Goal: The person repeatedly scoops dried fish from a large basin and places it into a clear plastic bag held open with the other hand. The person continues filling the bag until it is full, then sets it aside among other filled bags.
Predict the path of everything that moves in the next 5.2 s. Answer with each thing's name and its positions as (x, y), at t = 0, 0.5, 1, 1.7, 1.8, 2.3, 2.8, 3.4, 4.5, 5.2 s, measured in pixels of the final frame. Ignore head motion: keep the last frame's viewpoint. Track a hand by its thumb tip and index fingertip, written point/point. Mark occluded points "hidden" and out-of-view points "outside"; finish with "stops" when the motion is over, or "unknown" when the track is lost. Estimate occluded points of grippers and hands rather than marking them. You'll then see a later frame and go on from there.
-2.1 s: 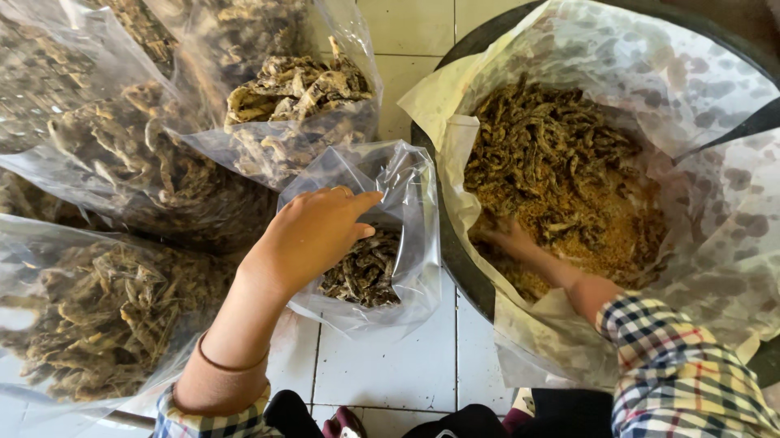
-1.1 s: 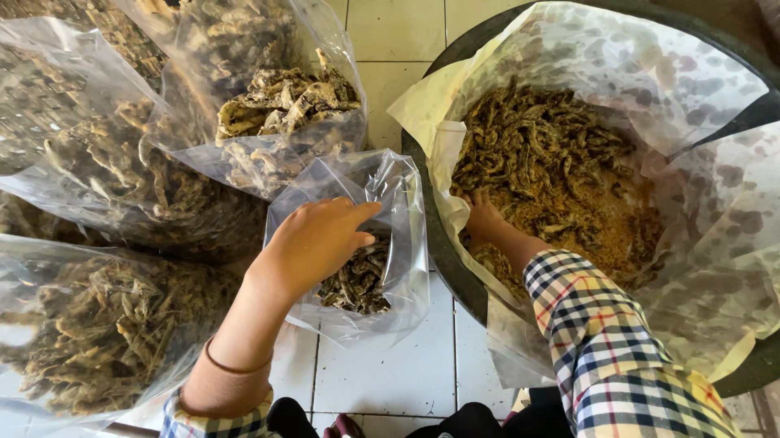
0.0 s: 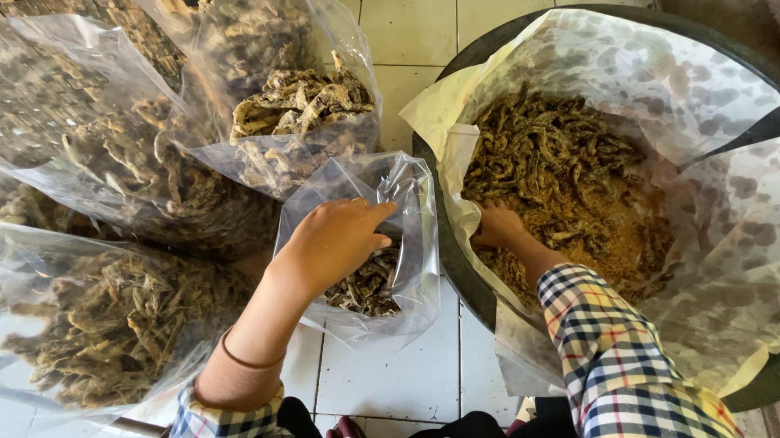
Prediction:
handful of dried fish: (485, 221) (539, 163) (395, 181) hidden hidden hidden hidden hidden hidden hidden
left hand: (388, 243)/(390, 209) (384, 246)/(393, 211) (341, 218)/(362, 203) (338, 208)/(368, 190) (358, 212)/(372, 192) (376, 211)/(386, 189) (378, 213)/(385, 189) (381, 215)/(389, 195) (310, 187)/(321, 171) (355, 222)/(359, 186)
right hand: (475, 245)/(477, 200) (522, 173)/(546, 152) (369, 221)/(380, 135) (496, 88)/(500, 78) (511, 94)/(516, 90) (484, 175)/(498, 141) (486, 205)/(496, 160) (498, 210)/(492, 177) (360, 255)/(344, 205) (464, 196)/(465, 158)

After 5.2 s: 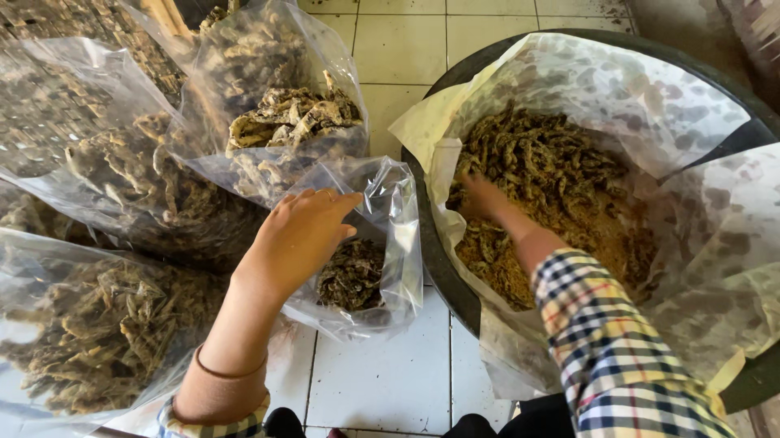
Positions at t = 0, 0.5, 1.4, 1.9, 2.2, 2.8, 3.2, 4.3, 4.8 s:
partly filled clear plastic bag: (353, 252) (350, 245) (350, 256) (358, 258) (360, 256) (363, 271) (358, 267) (368, 305) (352, 282)
handful of dried fish: hidden hidden (470, 207) (543, 180) (565, 141) hidden hidden hidden hidden
left hand: (351, 232)/(354, 198) (349, 221)/(345, 202) (292, 285)/(300, 239) (335, 221)/(344, 194) (318, 224)/(335, 198) (303, 234)/(323, 188) (289, 267)/(287, 274) (295, 258)/(301, 272) (268, 264)/(273, 275)
right hand: (460, 208)/(460, 172) (468, 213)/(455, 192) (475, 225)/(465, 198) (541, 178)/(543, 161) (575, 144)/(571, 108) (352, 283)/(337, 253) (426, 192)/(431, 191) (390, 230)/(397, 246) (425, 218)/(429, 239)

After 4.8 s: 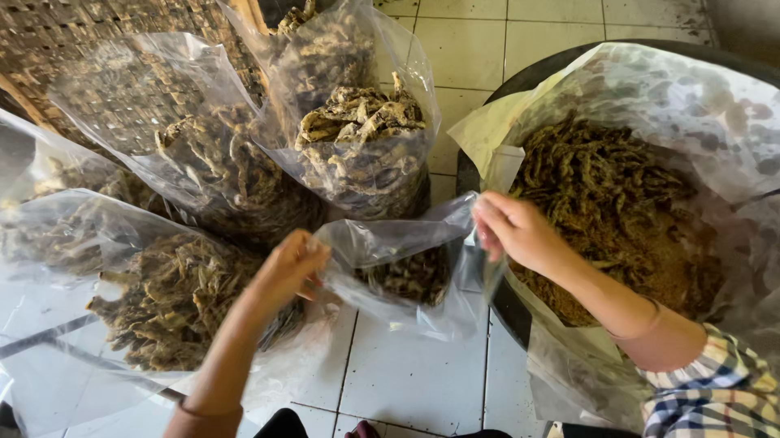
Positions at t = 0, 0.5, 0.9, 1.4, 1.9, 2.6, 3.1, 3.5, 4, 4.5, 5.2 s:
partly filled clear plastic bag: (402, 265) (406, 243) (412, 243) (419, 249) (432, 253) (400, 257) (407, 256) (398, 244) (399, 237) stops
left hand: (323, 242)/(326, 254) (356, 265)/(317, 222) (424, 208)/(418, 183) (381, 187)/(389, 199) (401, 260)/(397, 229) (357, 305)/(349, 270) (401, 226)/(390, 185) (423, 228)/(412, 163) (466, 254)/(473, 217) (408, 202)/(406, 171) (363, 225)/(359, 197)
right hand: (478, 210)/(479, 231) (499, 224)/(500, 228) (471, 261)/(488, 221) (494, 233)/(495, 241) (491, 219)/(475, 209) (479, 232)/(461, 228) (441, 324)/(436, 327) (512, 147)/(496, 150) (518, 231)/(543, 198) (517, 266)/(515, 214) (558, 222)/(560, 211)

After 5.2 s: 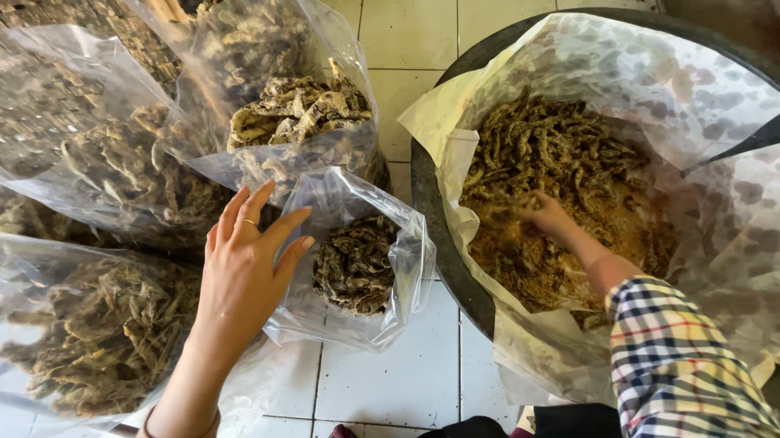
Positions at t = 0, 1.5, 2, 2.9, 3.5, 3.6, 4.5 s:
large black paper-lined basin: (602, 212) (606, 223) (608, 221) (605, 233) stops
handful of dried fish: hidden hidden hidden hidden hidden (499, 210) (387, 218)
left hand: (310, 243)/(303, 212) (285, 247)/(299, 212) (285, 245)/(297, 212) (316, 255)/(309, 214) (321, 256)/(314, 217) (320, 256)/(313, 217) (279, 250)/(304, 197)
right hand: (518, 214)/(519, 203) (413, 215)/(439, 156) (451, 291)/(460, 223) (502, 228)/(479, 186) (499, 233)/(486, 201) (501, 232)/(492, 202) (391, 255)/(362, 209)

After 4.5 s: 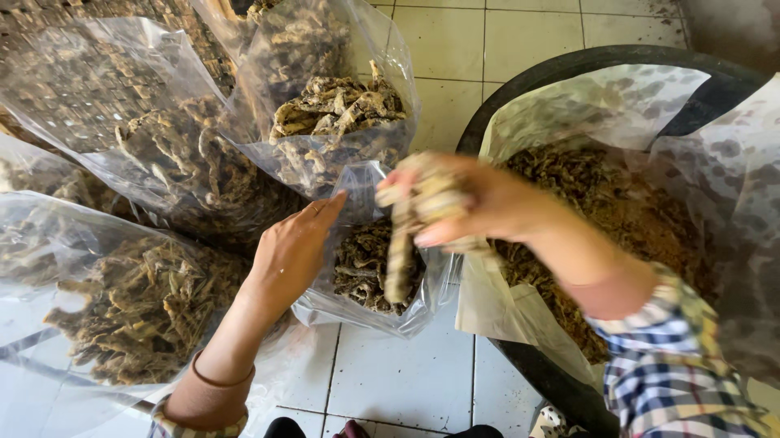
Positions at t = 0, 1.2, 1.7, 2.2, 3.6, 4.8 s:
handful of dried fish: hidden hidden (486, 225) (505, 212) hidden hidden
left hand: (312, 239)/(339, 189) (343, 233)/(345, 202) (346, 236)/(348, 205) (345, 235)/(344, 204) (343, 229)/(343, 196) (350, 230)/(346, 198)
right hand: (426, 245)/(401, 200) (477, 218)/(482, 196) (476, 243)/(477, 208) (497, 229)/(497, 204) (518, 163)/(522, 149) (495, 227)/(520, 194)

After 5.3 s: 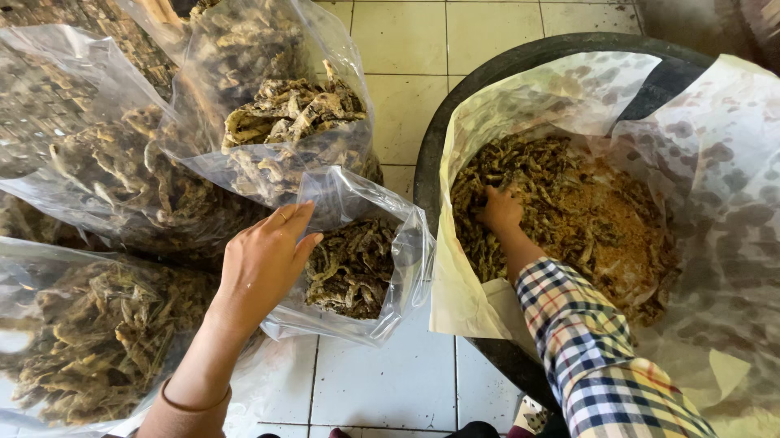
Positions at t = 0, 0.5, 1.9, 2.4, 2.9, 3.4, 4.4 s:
left hand: (316, 234)/(307, 204) (312, 233)/(305, 202) (298, 243)/(301, 202) (355, 265)/(350, 227) (368, 275)/(367, 239) (359, 274)/(357, 241) (282, 234)/(302, 185)
right hand: (475, 216)/(491, 191) (502, 213)/(504, 187) (382, 208)/(373, 199) (464, 266)/(455, 225) (452, 247)/(455, 219) (457, 243)/(464, 227) (511, 186)/(509, 182)

